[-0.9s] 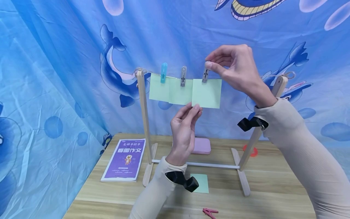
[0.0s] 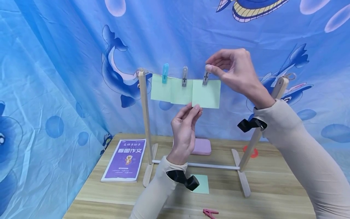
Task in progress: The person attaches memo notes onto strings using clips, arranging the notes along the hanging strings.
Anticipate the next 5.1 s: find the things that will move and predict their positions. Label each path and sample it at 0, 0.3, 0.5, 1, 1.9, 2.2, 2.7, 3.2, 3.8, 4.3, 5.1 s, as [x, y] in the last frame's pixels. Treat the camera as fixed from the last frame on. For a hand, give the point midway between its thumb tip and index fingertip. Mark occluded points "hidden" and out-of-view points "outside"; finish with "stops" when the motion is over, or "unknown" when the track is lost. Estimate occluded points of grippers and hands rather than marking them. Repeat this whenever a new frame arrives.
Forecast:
left hand: [194, 106] [195, 106] [195, 105] [194, 106] [189, 112] [183, 120] [181, 139] [188, 168] [191, 180] [193, 180] [195, 181]
right hand: [203, 65] [203, 66] [203, 68] [203, 68] [214, 73] [225, 89] [229, 125] [225, 154] [215, 187] [211, 211] [211, 218]

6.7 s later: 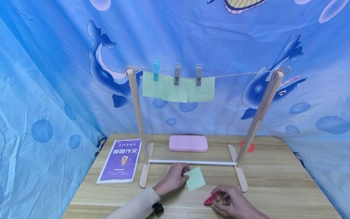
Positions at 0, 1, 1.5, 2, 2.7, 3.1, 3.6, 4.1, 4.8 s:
light green memo note: [195, 179] [195, 170] [198, 162] [203, 156] [205, 137] [209, 129] [213, 117] [219, 108] [222, 98]
red clothespin: [210, 200] [213, 186] [214, 175] [218, 159] [225, 127] [230, 110] [231, 98] [229, 84] [228, 70]
left hand: [186, 176] [186, 171] [187, 163] [192, 158] [193, 143] [197, 136] [201, 126] [206, 118] [209, 109]
right hand: [210, 203] [211, 189] [212, 178] [214, 161] [225, 128] [231, 110] [234, 96] [232, 80] [230, 62]

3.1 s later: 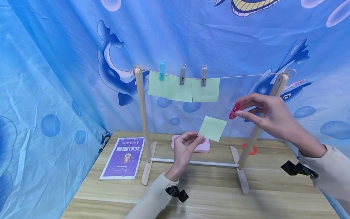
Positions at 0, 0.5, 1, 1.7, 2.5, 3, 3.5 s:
light green memo note: [212, 129] [217, 117] [223, 108] [227, 99] [230, 94] stops
red clothespin: [234, 111] [235, 99] [234, 85] [234, 71] [229, 68] [226, 73] [226, 77]
left hand: [200, 136] [204, 126] [209, 118] [213, 110] [216, 104] stops
right hand: [235, 111] [238, 97] [237, 82] [236, 63] [230, 59] [226, 64] [224, 68]

